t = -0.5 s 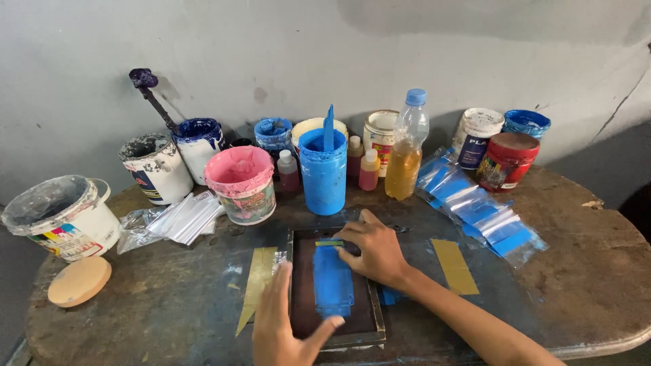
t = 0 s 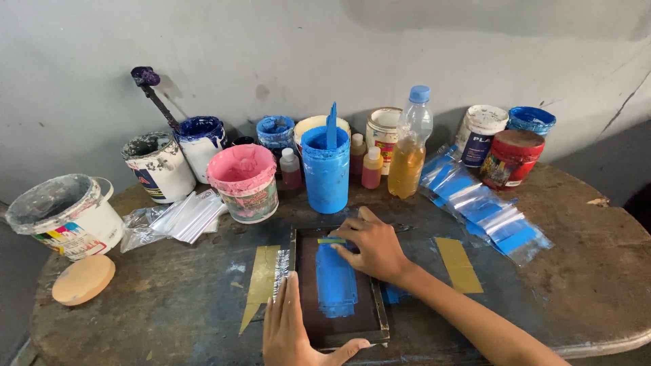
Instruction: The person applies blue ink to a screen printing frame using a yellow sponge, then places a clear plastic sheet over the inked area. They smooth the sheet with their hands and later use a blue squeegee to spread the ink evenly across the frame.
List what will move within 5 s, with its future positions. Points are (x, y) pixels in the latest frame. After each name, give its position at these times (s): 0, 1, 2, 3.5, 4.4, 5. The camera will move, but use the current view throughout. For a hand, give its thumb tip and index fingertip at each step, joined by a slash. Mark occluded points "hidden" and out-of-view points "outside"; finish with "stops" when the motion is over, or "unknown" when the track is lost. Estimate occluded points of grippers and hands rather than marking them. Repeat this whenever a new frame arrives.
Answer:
small yellow squeegee: (333, 241) (331, 244) (329, 246) (329, 253) (332, 287) (333, 304)
left hand: (372, 340)/(291, 276) (379, 331)/(297, 268) (379, 329)/(292, 269) (378, 331)/(293, 272) stops
right hand: (334, 246)/(332, 232) (334, 249)/(332, 239) (339, 249)/(339, 247) (346, 253)/(340, 256) (349, 285)/(347, 291) (353, 303)/(354, 312)

